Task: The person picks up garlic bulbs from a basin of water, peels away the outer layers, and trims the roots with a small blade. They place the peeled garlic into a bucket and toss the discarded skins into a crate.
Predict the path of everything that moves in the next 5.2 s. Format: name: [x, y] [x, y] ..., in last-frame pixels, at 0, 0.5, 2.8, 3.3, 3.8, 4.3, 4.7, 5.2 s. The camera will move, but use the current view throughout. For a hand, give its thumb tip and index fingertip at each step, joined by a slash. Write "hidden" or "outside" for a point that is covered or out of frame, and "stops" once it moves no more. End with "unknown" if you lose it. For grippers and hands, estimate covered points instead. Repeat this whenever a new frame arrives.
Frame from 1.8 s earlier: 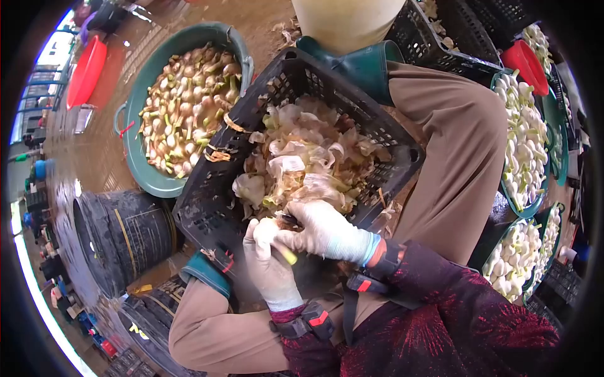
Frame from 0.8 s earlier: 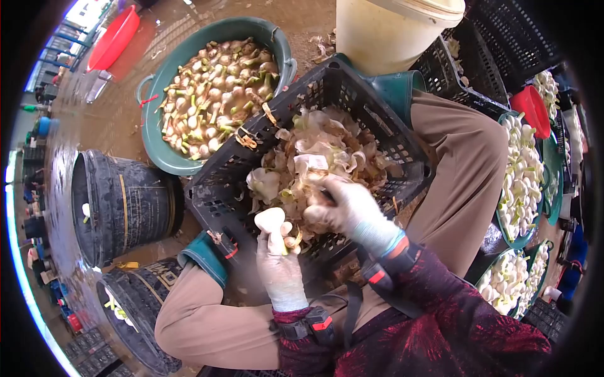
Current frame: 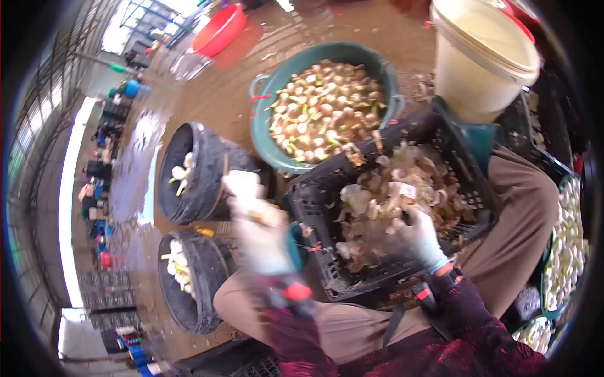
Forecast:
small blade with dark handle: [405, 218] hidden hidden [420, 232] [400, 221] [388, 229] [411, 208] [411, 211]
garlic bulb with stem: hidden hidden hidden [392, 233] [380, 237] [364, 244] [375, 239] [378, 232]
left hand: [228, 200]/[248, 211] [324, 101]/[323, 98] [394, 218]/[386, 209] [378, 214]/[401, 219] [373, 239]/[376, 227] [364, 245]/[366, 227] [373, 248]/[370, 230] [360, 235]/[374, 219]
right hand: [396, 220]/[402, 217] [395, 227]/[395, 221] [394, 251]/[393, 242] [412, 240]/[414, 232] [390, 230]/[384, 231] [378, 233]/[385, 227] [397, 210]/[396, 207] [393, 240]/[399, 224]

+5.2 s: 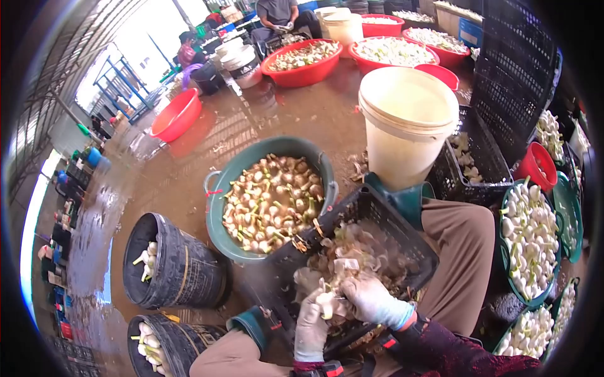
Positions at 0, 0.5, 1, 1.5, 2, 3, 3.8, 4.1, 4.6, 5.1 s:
small blade with dark handle: [354, 279] [354, 282] [339, 297] [345, 288] [365, 263] [346, 288] [362, 268] [369, 271] [363, 274] hidden
garlic bulb with stem: [327, 302] [330, 305] [315, 306] [326, 299] [326, 298] [331, 295] [339, 293] [330, 295] [311, 299] hidden
left hand: [311, 307]/[322, 292] [339, 308]/[333, 295] [309, 312]/[313, 295] [318, 303]/[323, 292] [317, 305]/[324, 299] [331, 302]/[330, 296] [335, 302]/[336, 296] [324, 308]/[331, 299] [296, 315]/[312, 327] [194, 227]/[195, 219]
right hand: [342, 305]/[345, 292] [342, 287]/[343, 286] [328, 310]/[334, 301] [339, 296]/[342, 293] [357, 271]/[353, 267] [344, 288]/[350, 285] [356, 270]/[362, 270] [358, 276]/[362, 268] [350, 278]/[349, 273] [347, 308]/[343, 302]

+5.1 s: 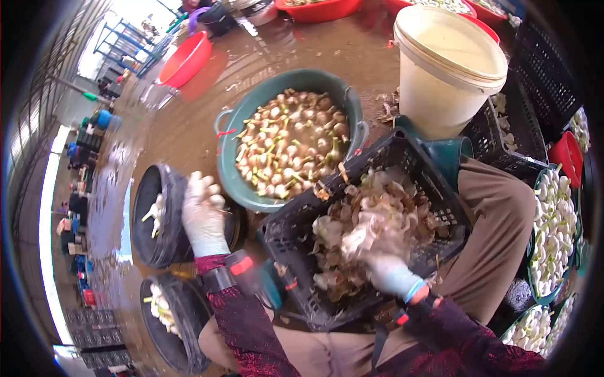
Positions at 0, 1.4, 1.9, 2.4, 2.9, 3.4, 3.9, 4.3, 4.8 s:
small blade with dark handle: hidden hidden hidden [369, 248] [369, 269] [373, 266] [378, 263] hidden hidden
garlic bulb with green stem: hidden hidden [288, 128] [351, 249] [344, 271] [350, 278] [353, 265] [338, 265] hidden
left hand: [197, 179]/[199, 169] [259, 140]/[257, 128] [284, 126]/[291, 126] [333, 244]/[348, 239] [328, 266]/[343, 262] [338, 268]/[348, 270] [348, 276]/[350, 264] [328, 271]/[332, 251] [359, 257]/[343, 252]
right hand: [369, 271]/[366, 263] [384, 224]/[387, 226] [390, 228]/[388, 224] [374, 263]/[370, 243] [373, 278]/[367, 266] [366, 287]/[362, 273] [370, 270]/[366, 271] [386, 255]/[391, 246] [369, 262]/[371, 249]

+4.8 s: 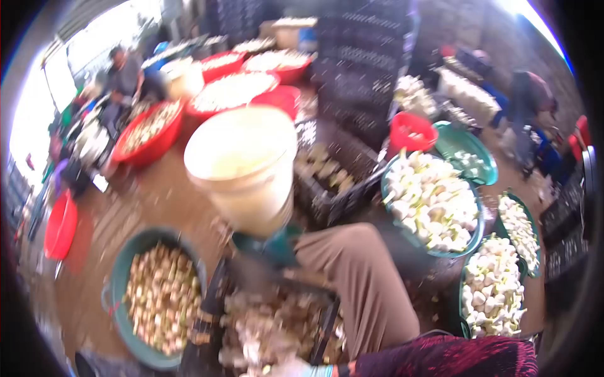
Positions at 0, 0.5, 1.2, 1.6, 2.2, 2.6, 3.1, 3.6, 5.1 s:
small blade with dark handle: hidden hidden [269, 358] [268, 361] [264, 365] [264, 326] [260, 371] hidden hidden
garlic bulb with green stem: hidden hidden outside [252, 373] [250, 372] [246, 374] [245, 374] outside hidden

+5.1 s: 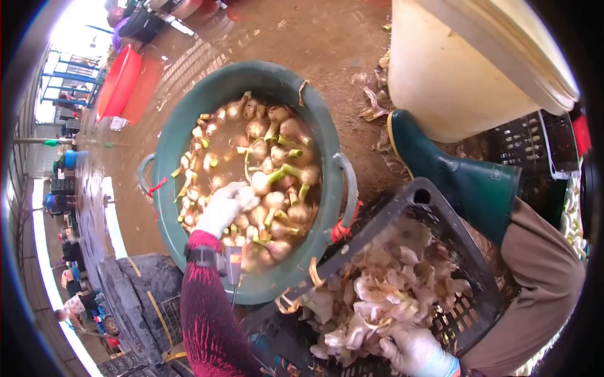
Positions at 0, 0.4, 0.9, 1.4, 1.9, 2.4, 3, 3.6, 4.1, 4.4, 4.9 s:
small blade with dark handle: hidden [374, 357] outside outside [378, 375] [383, 366] [385, 364] [386, 362] outside outside [371, 375]
garlic bulb with thin green shoot: hidden [288, 344] outside outside outside outside outside outside outside outside outside
left hand: [246, 198]/[247, 189] [256, 351]/[272, 323] outside/[341, 376] outside/[347, 370] outside/[348, 376] outside/[352, 363] outside outside/[352, 372] outside/[339, 373] outside outside
right hand: [383, 345]/[388, 340] outside/[376, 358] outside outside outside/[359, 374] outside/[365, 361] [399, 373]/[402, 362] outside/[371, 363] outside outside outside/[369, 373]

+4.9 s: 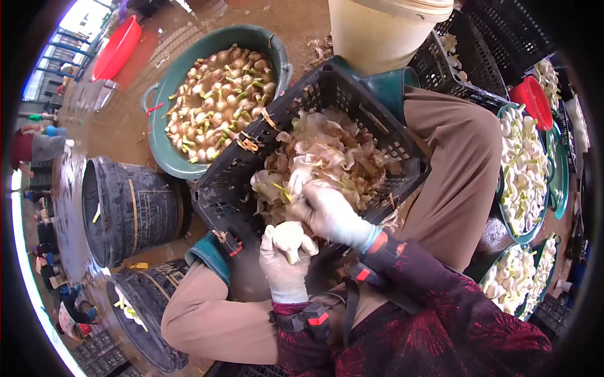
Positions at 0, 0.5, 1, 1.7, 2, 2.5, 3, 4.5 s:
garlic bulb with thin green shoot: [288, 237] [85, 227] hidden hidden hidden hidden hidden hidden
garlic bulb with green stem: hidden hidden hidden [197, 118] [266, 205] [278, 227] [285, 223] [279, 219]
left hand: [265, 227]/[282, 239] [86, 238]/[99, 209] [209, 116]/[210, 107] [187, 119]/[198, 108] [246, 207]/[263, 191] [259, 225]/[273, 213] [277, 225]/[278, 207] [269, 225]/[274, 209]
right hand: [298, 208]/[307, 205] [305, 210]/[307, 200] [303, 200]/[308, 196] [317, 186]/[308, 169] [296, 219]/[283, 188] [305, 215]/[306, 209] [298, 214]/[294, 209] [309, 209]/[310, 193]

